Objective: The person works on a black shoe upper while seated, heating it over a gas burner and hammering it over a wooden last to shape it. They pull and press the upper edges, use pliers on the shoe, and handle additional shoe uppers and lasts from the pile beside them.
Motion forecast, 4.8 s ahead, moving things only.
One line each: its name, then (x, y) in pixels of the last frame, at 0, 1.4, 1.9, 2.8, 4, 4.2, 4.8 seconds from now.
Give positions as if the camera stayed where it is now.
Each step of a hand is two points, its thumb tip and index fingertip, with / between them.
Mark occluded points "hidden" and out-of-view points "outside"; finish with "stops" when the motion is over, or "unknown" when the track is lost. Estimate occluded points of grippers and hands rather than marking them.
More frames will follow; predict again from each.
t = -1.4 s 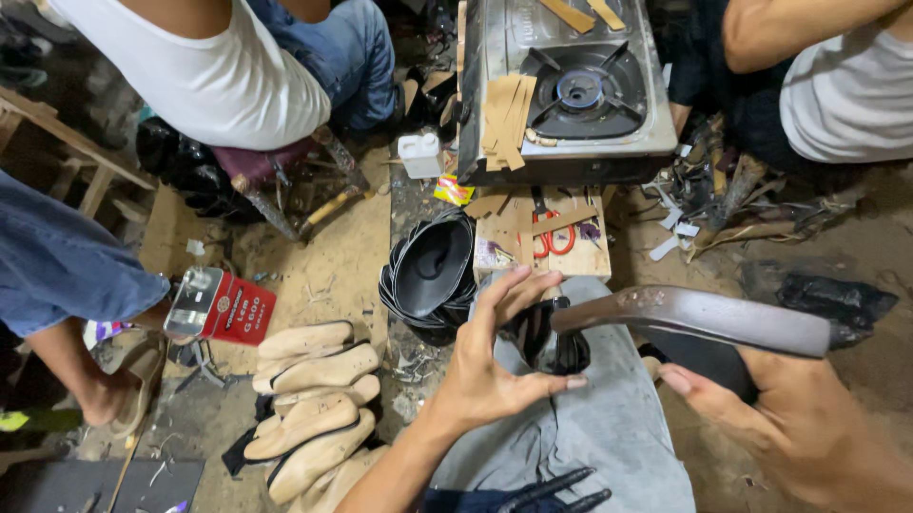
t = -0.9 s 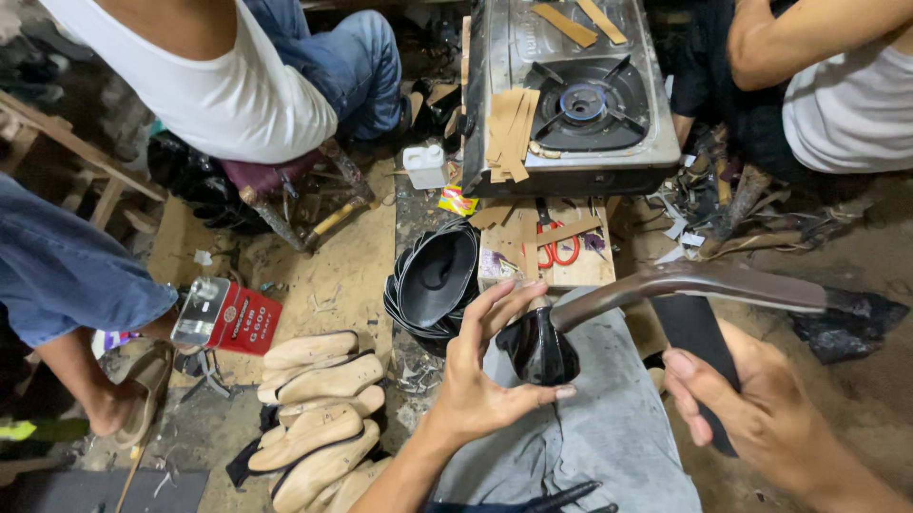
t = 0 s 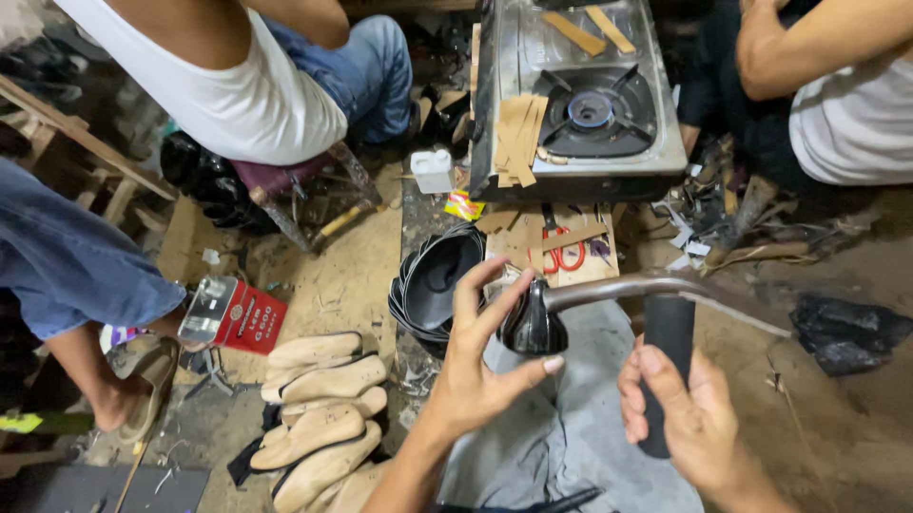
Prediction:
metal hammer with black handle: (668, 321) (602, 512) (712, 501) (712, 501) (712, 501) (712, 501) hidden
black shoe on wooden last: (532, 322) (497, 387) (562, 352) (562, 325) (519, 288) (484, 279) (532, 368)
dark metal pliers: (599, 248) (599, 248) (599, 248) (599, 248) (542, 363) (548, 345) (604, 254)
left hand: (561, 370)/(528, 273) (447, 400)/(469, 382) (504, 301)/(573, 299) (571, 306)/(560, 272) (521, 282)/(517, 262) (472, 244)/(468, 240) (584, 393)/(578, 344)
right hand: (648, 357)/(632, 364) (668, 502)/(680, 503) (563, 452)/(598, 370) (562, 461)/(547, 464) (549, 364)/(538, 377) (547, 361)/(560, 359) (587, 282)/(605, 264)

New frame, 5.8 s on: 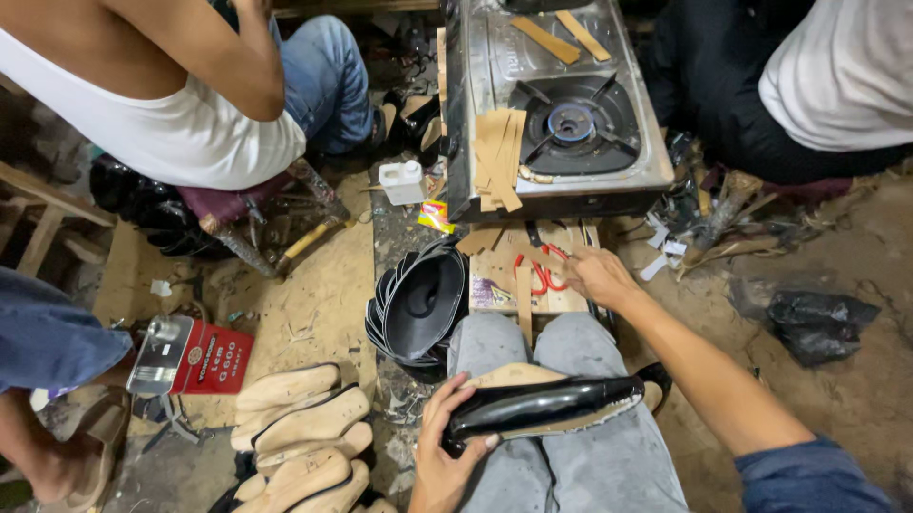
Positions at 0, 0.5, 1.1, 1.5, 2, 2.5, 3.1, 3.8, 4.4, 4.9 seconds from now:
metal hammer with black handle: outside outside outside outside outside outside outside outside outside (639, 501)
black shoe on wooden last: (542, 405) (549, 408) (549, 408) (549, 408) (549, 408) (555, 400) (551, 347) (547, 348) (548, 343) (560, 340)
brown cardboard strip: (548, 261) (557, 244) (578, 87) (518, 74) (595, 103) (515, 67) (604, 198) (554, 357) (565, 351) (580, 352)
brown cardboard strip: (524, 301) (524, 301) (524, 301) (531, 294) (523, 282) stops
left hand: (495, 440)/(472, 390) (432, 404)/(439, 373) (518, 309)/(536, 324) (518, 307)/(541, 312) (481, 374)/(491, 333) (494, 410)/(483, 384) (482, 333)/(480, 315) (462, 328)/(484, 318) (497, 337)/(480, 315) (508, 332)/(491, 310)
right hand: (565, 283)/(565, 270) (582, 252)/(572, 252) (608, 106)/(603, 89) (552, 99)/(545, 79) (633, 119)/(622, 106) (541, 100)/(535, 77) (625, 218)/(619, 197) (585, 341)/(579, 336) (633, 426)/(645, 404) (608, 493)/(607, 448)

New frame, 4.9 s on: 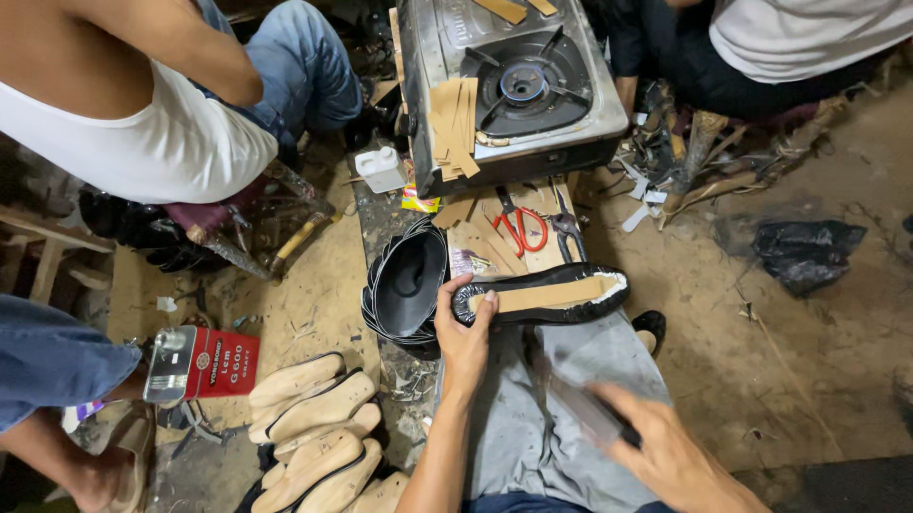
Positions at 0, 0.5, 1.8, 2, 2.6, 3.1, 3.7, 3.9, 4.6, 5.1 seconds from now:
metal hammer with black handle: (596, 415) (635, 366) (725, 381) (567, 316) (669, 416) (654, 310) (659, 386) (658, 500) (721, 492) (721, 492)
black shoe on wooden last: (539, 295) (544, 293) (545, 295) (544, 292) (551, 294) (537, 295) (558, 301) (553, 289) (578, 331) (642, 327)
left hand: (492, 297)/(474, 278) (495, 295)/(476, 278) (433, 284)/(473, 280) (433, 285)/(477, 277) (436, 286)/(478, 279) (426, 288)/(468, 279) (513, 321)/(498, 279) (511, 317)/(514, 262) (502, 223)/(600, 227) (546, 259)/(554, 235)
right hand: (603, 432)/(599, 391) (580, 355)/(591, 348) (637, 356)/(632, 341) (559, 347)/(566, 338) (564, 365)/(561, 333) (636, 332)/(639, 340) (647, 412)/(650, 396) (673, 478)/(676, 464) (577, 419)/(618, 363) (652, 377)/(640, 335)

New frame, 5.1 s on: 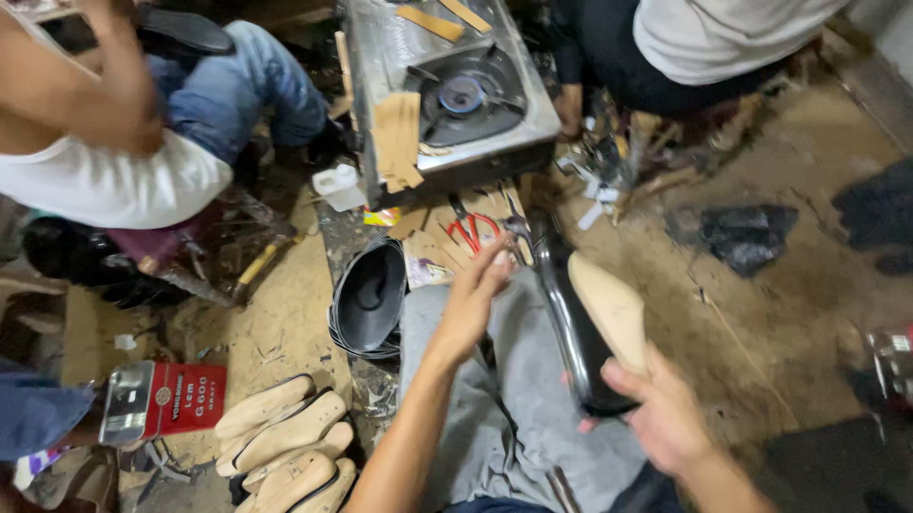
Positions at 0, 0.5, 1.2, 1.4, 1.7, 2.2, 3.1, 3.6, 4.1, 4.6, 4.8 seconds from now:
black shoe on wooden last: (588, 316) (593, 332) (562, 280) (562, 280) hidden hidden hidden hidden hidden hidden hidden
bare wooden shoe last: (292, 482) (292, 482) (292, 482) (292, 482) (292, 482) (292, 482) (297, 501) (287, 493) (443, 335) (446, 356) (459, 351)
left hand: (498, 261)/(506, 238) (435, 327)/(433, 310) (440, 328)/(433, 306) (430, 345)/(422, 328) (431, 413)/(433, 404) (341, 461)/(348, 453) (267, 509)/outside outside/(224, 512) (479, 301)/(484, 277) (543, 340)/(523, 286) (561, 338)/(526, 274)
right hand: (607, 365)/(596, 326) (579, 317)/(587, 330) (601, 324)/(589, 316) (619, 298)/(607, 288) (536, 325)/(525, 313) (522, 351)/(512, 336) (508, 362)/(503, 351) (499, 365)/(494, 355) (511, 304)/(507, 303) (538, 317)/(540, 318) (557, 305)/(556, 310)

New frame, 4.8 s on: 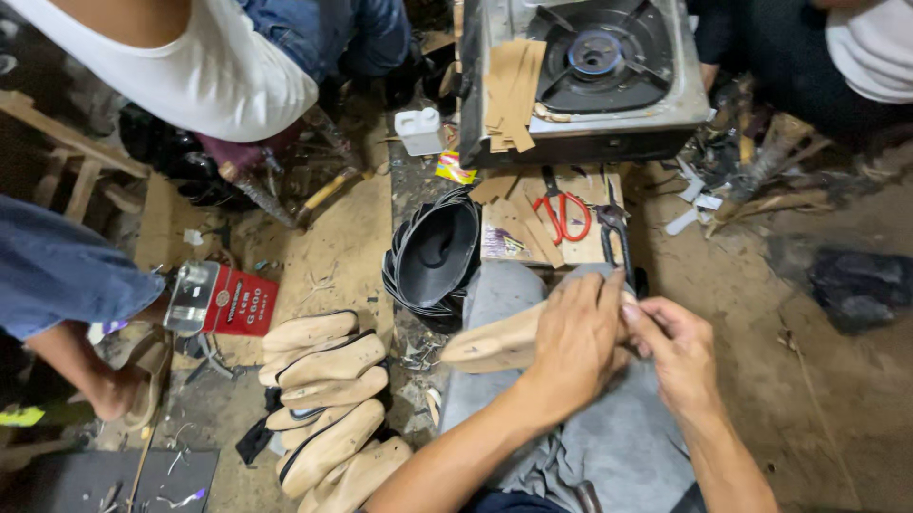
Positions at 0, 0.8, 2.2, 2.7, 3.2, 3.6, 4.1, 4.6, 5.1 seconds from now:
bare wooden shoe last: (521, 335) (559, 322) stops
black shoe upper with white edge: (438, 252) (449, 243) (442, 223) (451, 214) (478, 214) (457, 214) (508, 204) (555, 7) outside
left hand: (633, 351)/(615, 274) (428, 263)/(423, 266) (438, 263)/(437, 234) (471, 276)/(466, 232) (446, 277)/(437, 236) (450, 265)/(434, 232) (429, 266)/(410, 209) (483, 48)/(486, 28) outside
right hand: (630, 311)/(625, 316) (621, 263)/(621, 247) (441, 220)/(445, 224) (478, 189)/(480, 194) (516, 165)/(510, 178) (496, 180)/(501, 185) (614, 152)/(593, 153) (694, 307)/(696, 267) (604, 411)/(606, 385)

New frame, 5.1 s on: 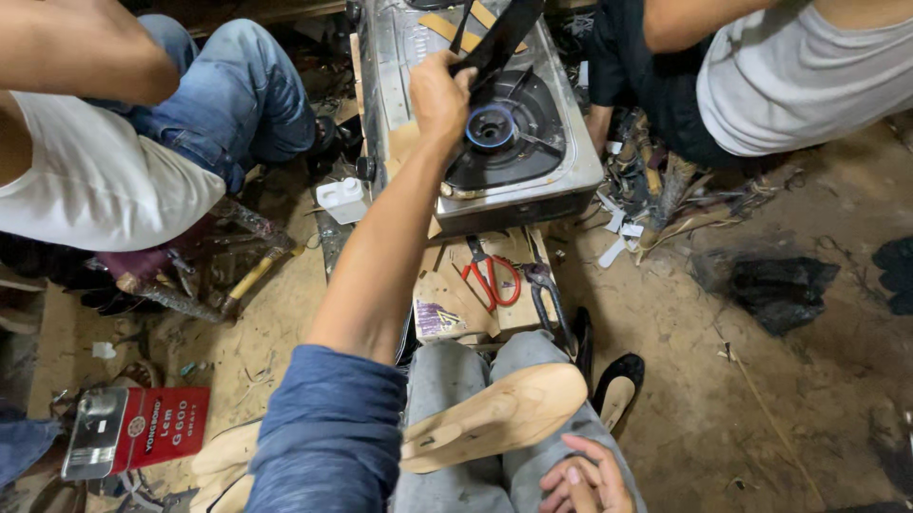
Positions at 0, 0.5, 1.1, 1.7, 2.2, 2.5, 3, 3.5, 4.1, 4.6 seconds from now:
black shoe upper with white edge: (496, 43) (485, 102) (470, 114) (486, 112) (461, 93) (479, 113) (540, 322) (504, 349) (511, 384) (516, 387)
left hand: (472, 68)/(457, 57) (464, 139)/(450, 126) (446, 157)/(432, 146) (424, 135)/(448, 129) (453, 137)/(438, 125) (454, 147)/(444, 132) (409, 368)/(404, 323) (376, 433)/(372, 402) (388, 454)/(378, 419) (426, 455)/(416, 423)
right hand: (574, 468)/(572, 437) (567, 454)/(560, 426) (560, 442)/(553, 419) (559, 446)/(553, 421) (562, 449)/(556, 426) (570, 442)/(556, 417) (655, 289)/(619, 270) (634, 315)/(615, 305) (620, 337)/(587, 334) (590, 343)/(604, 350)

